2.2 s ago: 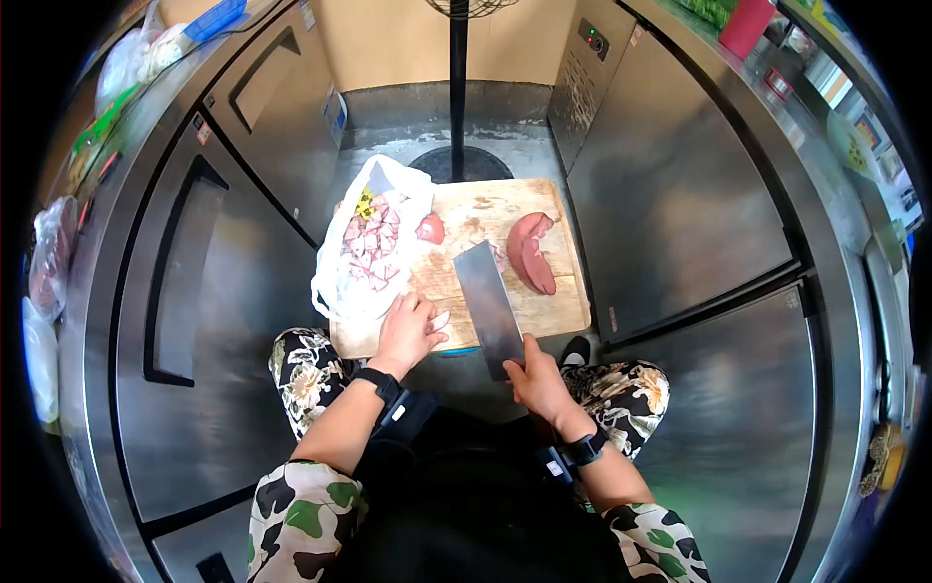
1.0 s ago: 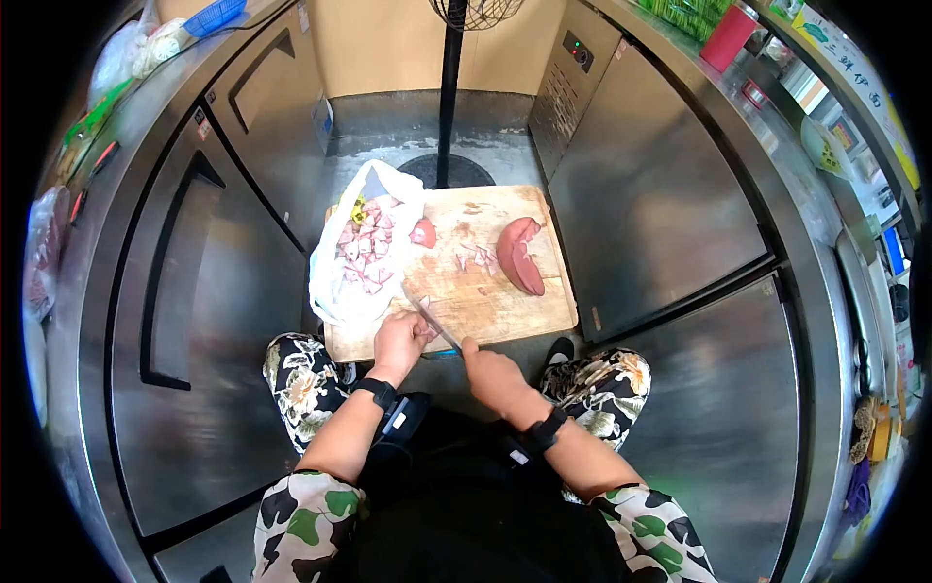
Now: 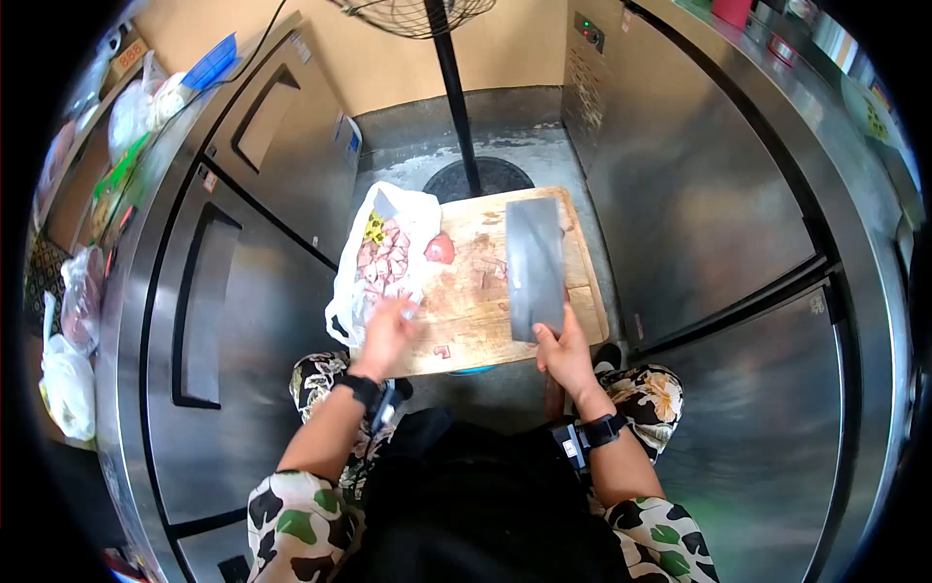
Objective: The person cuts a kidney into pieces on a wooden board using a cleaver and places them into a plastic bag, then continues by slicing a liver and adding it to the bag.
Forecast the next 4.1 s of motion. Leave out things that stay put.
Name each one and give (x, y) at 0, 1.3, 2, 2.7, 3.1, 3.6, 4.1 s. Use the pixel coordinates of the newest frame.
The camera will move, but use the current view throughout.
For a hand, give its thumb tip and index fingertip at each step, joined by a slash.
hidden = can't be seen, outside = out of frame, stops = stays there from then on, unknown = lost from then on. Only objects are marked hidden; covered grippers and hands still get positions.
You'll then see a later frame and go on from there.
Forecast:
steel cleaver with wooden handle: (536, 274) (613, 258) (596, 249) (557, 247) (596, 252) (592, 253) (523, 281)
left hand: (417, 328)/(414, 310) (501, 271)/(498, 252) (512, 281)/(513, 258) (538, 305)/(533, 292) (509, 322)/(511, 291) (519, 286)/(514, 264) (447, 258)/(443, 240)
right hand: (535, 327)/(545, 304) (595, 303)/(602, 293) (570, 311)/(583, 292) (546, 296)/(564, 279) (580, 305)/(590, 291) (573, 304)/(583, 292) (541, 336)/(547, 318)

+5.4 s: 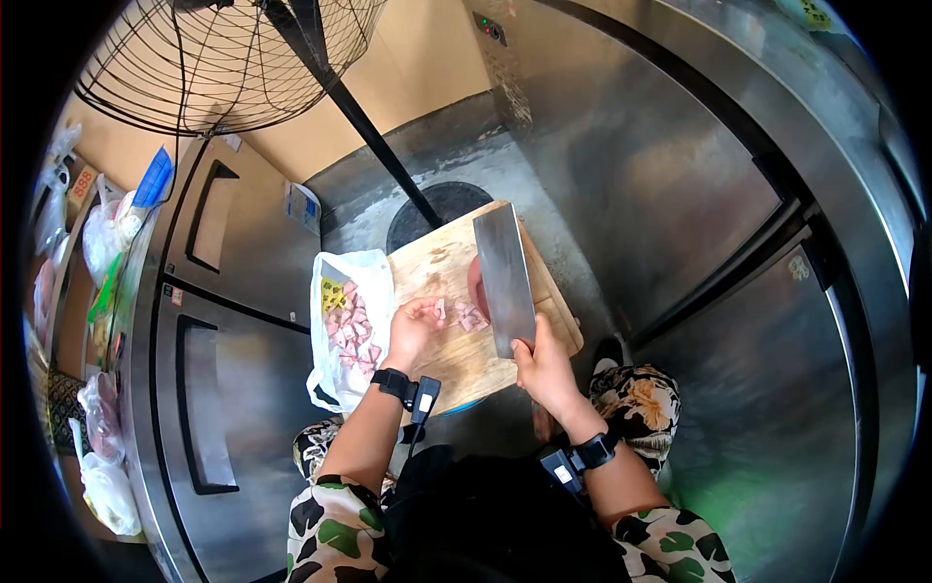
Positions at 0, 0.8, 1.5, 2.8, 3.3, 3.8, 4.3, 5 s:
left hand: (439, 311)/(442, 301) (441, 316)/(445, 318) (466, 327)/(462, 321) (461, 306)/(459, 297) (450, 313)/(450, 303) (427, 336)/(419, 317) (467, 316)/(465, 307) (424, 339)/(421, 320)

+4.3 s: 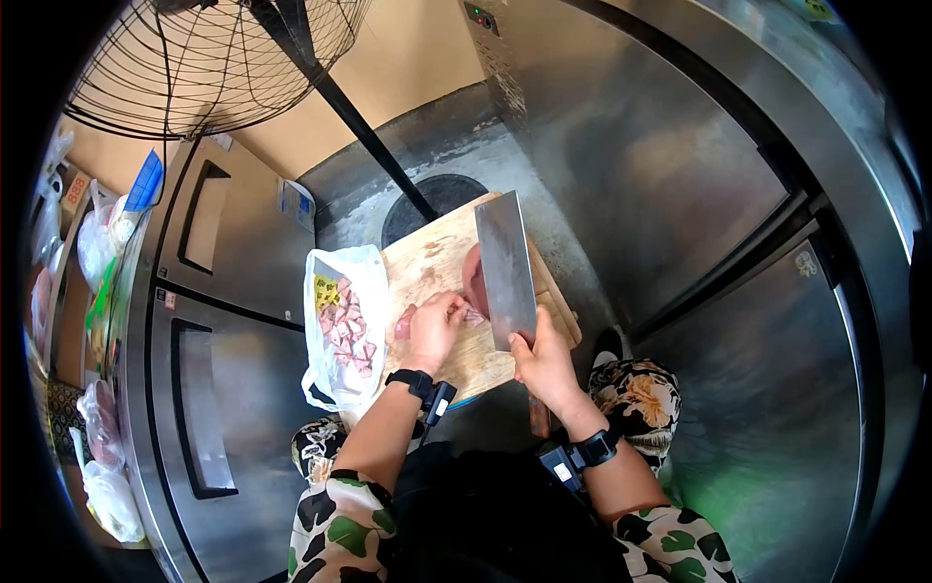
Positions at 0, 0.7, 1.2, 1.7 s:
steel cleaver with wooden handle: (505, 274) (499, 278) (457, 357) (453, 365)
rounded reddish kidney chunk: (403, 324) (411, 322) (373, 386) (330, 425)
left hand: (461, 311)/(460, 302) (419, 336)/(415, 316) (413, 382)/(397, 359) (411, 391)/(396, 375)
right hand: (513, 335)/(522, 318) (511, 337)/(518, 318) (491, 397)/(493, 377) (488, 414)/(494, 388)

